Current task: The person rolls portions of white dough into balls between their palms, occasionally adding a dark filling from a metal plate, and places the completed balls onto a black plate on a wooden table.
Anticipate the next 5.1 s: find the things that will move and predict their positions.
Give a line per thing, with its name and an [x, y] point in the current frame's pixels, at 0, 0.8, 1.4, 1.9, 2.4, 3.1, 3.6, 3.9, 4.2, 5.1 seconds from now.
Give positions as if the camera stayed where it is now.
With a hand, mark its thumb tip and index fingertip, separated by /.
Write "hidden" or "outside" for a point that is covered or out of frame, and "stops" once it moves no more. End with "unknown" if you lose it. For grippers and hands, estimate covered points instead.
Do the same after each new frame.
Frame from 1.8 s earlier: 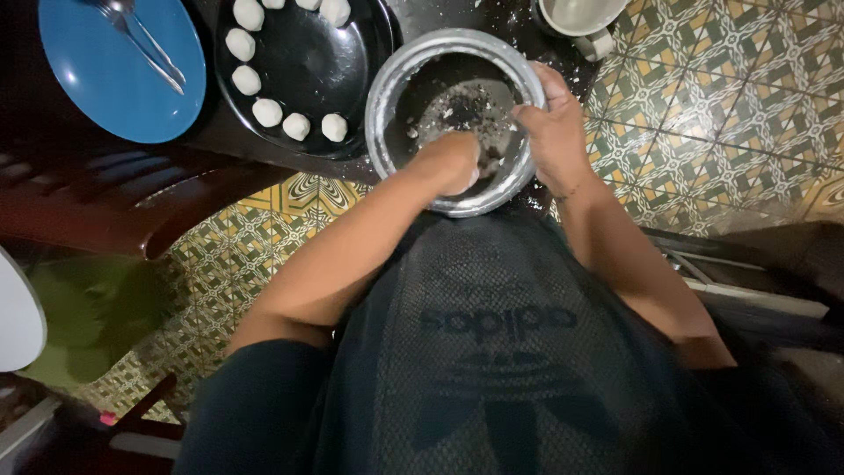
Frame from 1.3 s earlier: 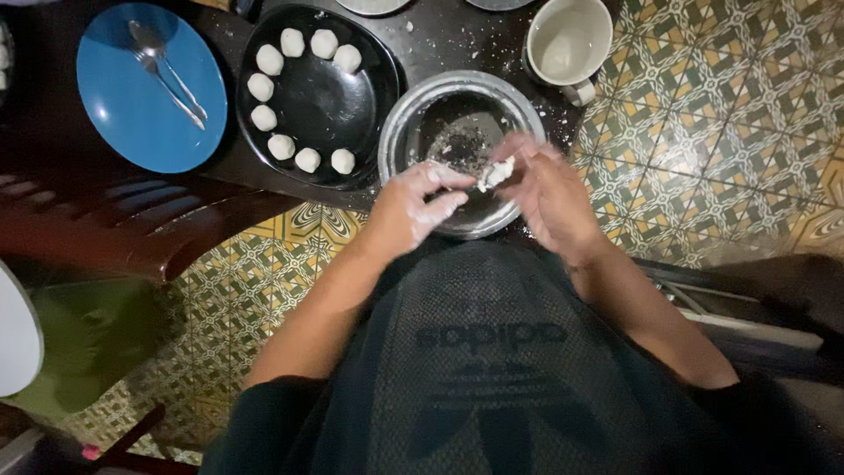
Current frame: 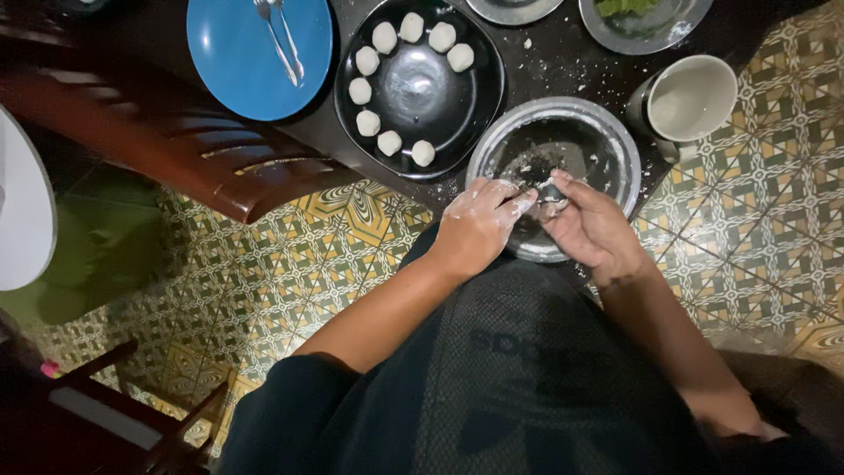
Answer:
small piece of white dough: [549, 198] [560, 166] [528, 136] [547, 148] [541, 141] [484, 141] [341, 21] [350, 50] [363, 26] [368, 104]
left hand: [515, 212]/[533, 192] [539, 172]/[546, 143] [512, 140]/[520, 122] [409, 7]/outside [412, 28]/outside [482, 143]/[481, 126] [342, 26]/[333, 20] [345, 53]/[339, 46] [357, 33]/[355, 24] [364, 112]/[361, 103]
right hand: [560, 176]/[542, 173] [571, 168]/[570, 157] [534, 143]/[538, 135] [552, 143]/[553, 139] [539, 137]/[545, 130] [511, 151]/[500, 141] [542, 143]/[530, 139] [546, 149]/[535, 144] [537, 149]/[526, 149] [516, 137]/[505, 133]

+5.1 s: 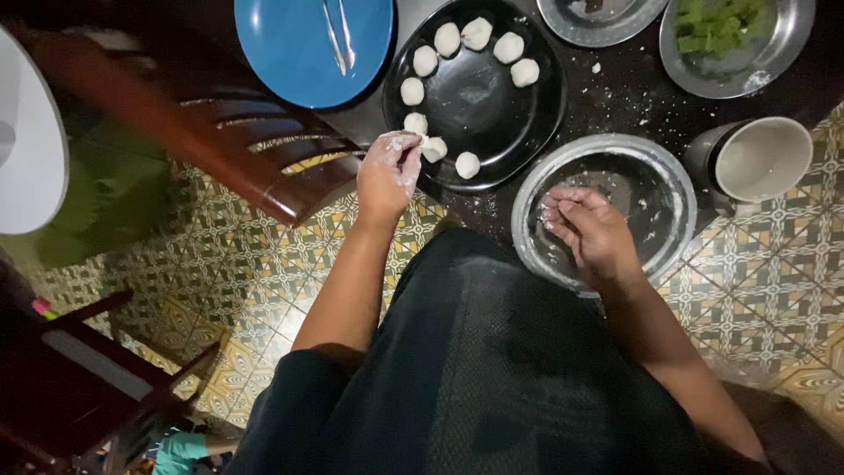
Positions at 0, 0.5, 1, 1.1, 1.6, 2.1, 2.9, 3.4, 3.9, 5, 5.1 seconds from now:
small piece of white dough: [422, 142] [426, 150] [454, 136] [466, 143] [482, 153] [486, 138] outside hidden hidden hidden hidden
left hand: [417, 150]/[415, 141] [418, 154]/[414, 145] [447, 142]/[452, 131] [451, 141]/[457, 131] [471, 154]/[472, 142] [480, 138]/[478, 122] outside outside outside [478, 39]/[486, 22] [471, 53]/[479, 32]
right hand: [567, 201]/[555, 193] [560, 207]/[549, 200] [581, 231]/[573, 218] [580, 234]/[572, 222] [587, 244]/[576, 231] [683, 310]/[673, 273] [656, 165]/[688, 85] [599, 260]/[620, 226] [644, 227]/[663, 189] [588, 230]/[591, 191] [582, 225]/[581, 187]

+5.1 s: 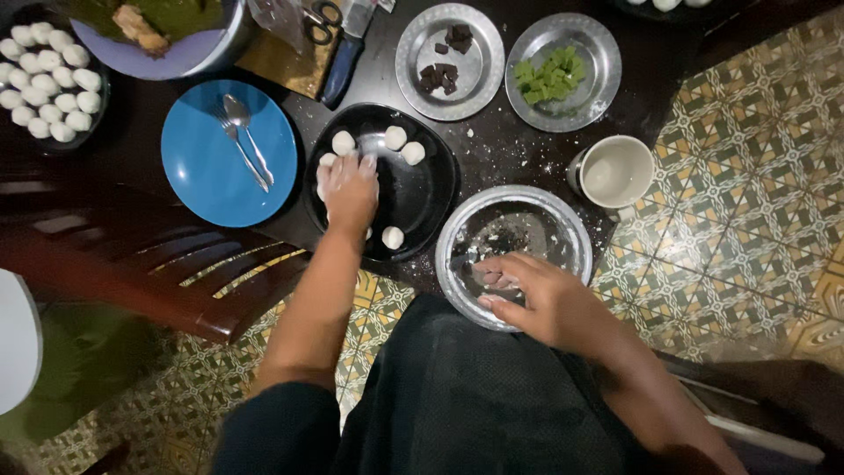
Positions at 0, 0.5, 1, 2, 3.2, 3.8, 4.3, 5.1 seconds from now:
left hand: [372, 174]/[372, 157] [499, 246]/[488, 184] [533, 288]/[548, 236] [536, 275]/[548, 222] [375, 147]/[366, 121] [431, 46]/[428, 7] outside outside
right hand: [486, 302]/[478, 268] [481, 207]/[442, 196] [510, 200]/[455, 183] [492, 206]/[458, 180] [496, 149]/[455, 140] [555, 148]/[524, 129] [545, 152]/[515, 130] [557, 149]/[522, 130]

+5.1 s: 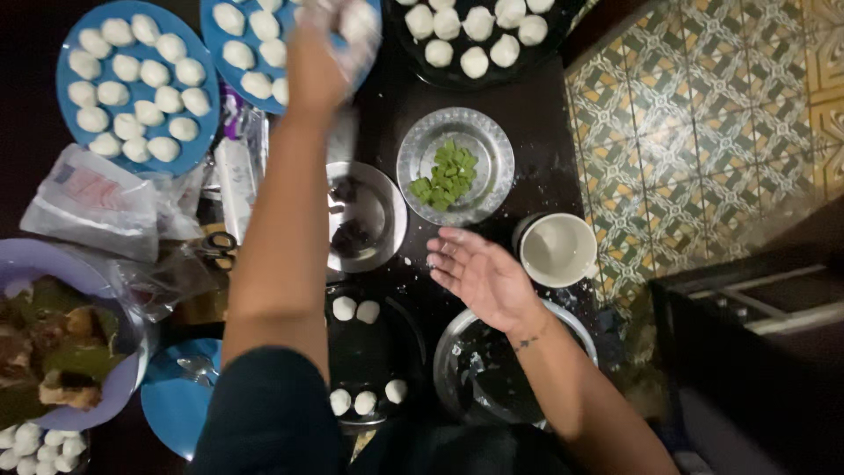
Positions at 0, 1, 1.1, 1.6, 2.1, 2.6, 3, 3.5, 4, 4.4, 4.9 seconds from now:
white dough ball: [356, 22] hidden hidden hidden hidden hidden hidden hidden [449, 203] outside outside
left hand: [373, 47]/[355, 10] [504, 255]/[429, 251] [505, 266]/[436, 240] [548, 308]/[517, 246] [531, 284]/[507, 237] [531, 267]/[496, 217] [543, 291]/[542, 255] [551, 300]/[564, 256] [459, 210]/[449, 168] [334, 1]/outside outside
right hand: [478, 237]/[441, 230] [509, 249]/[440, 243] [516, 254]/[452, 247] [485, 272]/[445, 248] [470, 271]/[438, 246] [483, 257]/[440, 248] [496, 247]/[450, 250] [466, 249]/[422, 264] [525, 155]/[467, 146] [595, 198]/[549, 181] [594, 236]/[548, 208]

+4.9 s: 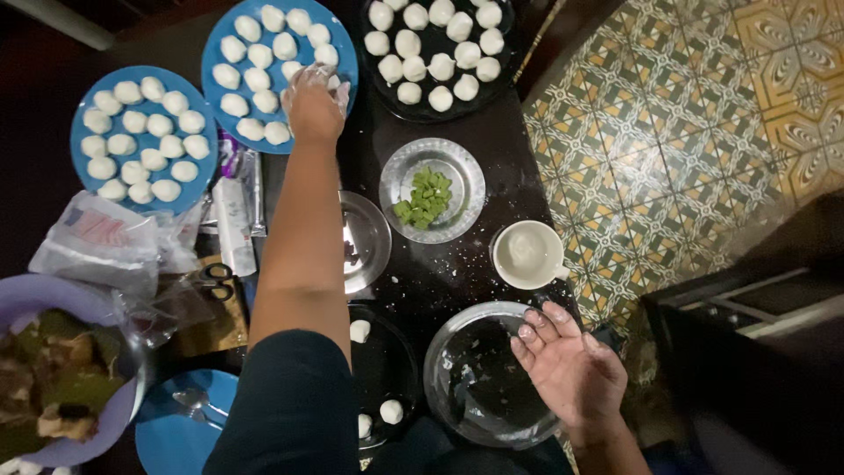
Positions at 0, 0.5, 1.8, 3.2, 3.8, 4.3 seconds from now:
white dough ball: [332, 83] [320, 135] hidden hidden hidden hidden
left hand: [341, 84]/[328, 67] [295, 245]/[289, 232] [365, 425]/[342, 418] [332, 363]/[313, 343] [340, 450]/[322, 429] outside
right hand: [592, 339]/[547, 308] [550, 326]/[506, 302] [473, 382]/[465, 380] [401, 429]/[396, 408] [348, 450]/[336, 433] outside

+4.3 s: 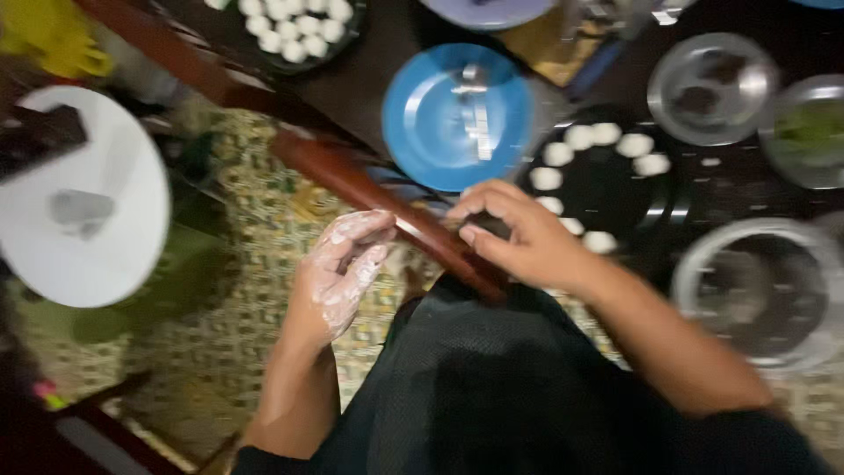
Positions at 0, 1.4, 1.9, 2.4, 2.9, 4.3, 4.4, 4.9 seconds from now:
black plate full of dough balls: [298, 17] [298, 17] outside outside outside outside stops
left hand: [383, 252]/[387, 221] outside outside outside outside outside outside outside
right hand: [470, 235]/[458, 215] [370, 23]/outside [406, 21]/[418, 12] [412, 20]/[427, 12] [398, 25]/[411, 24] [375, 63]/[383, 63] [371, 64]/[382, 62] [357, 69]/[359, 17]

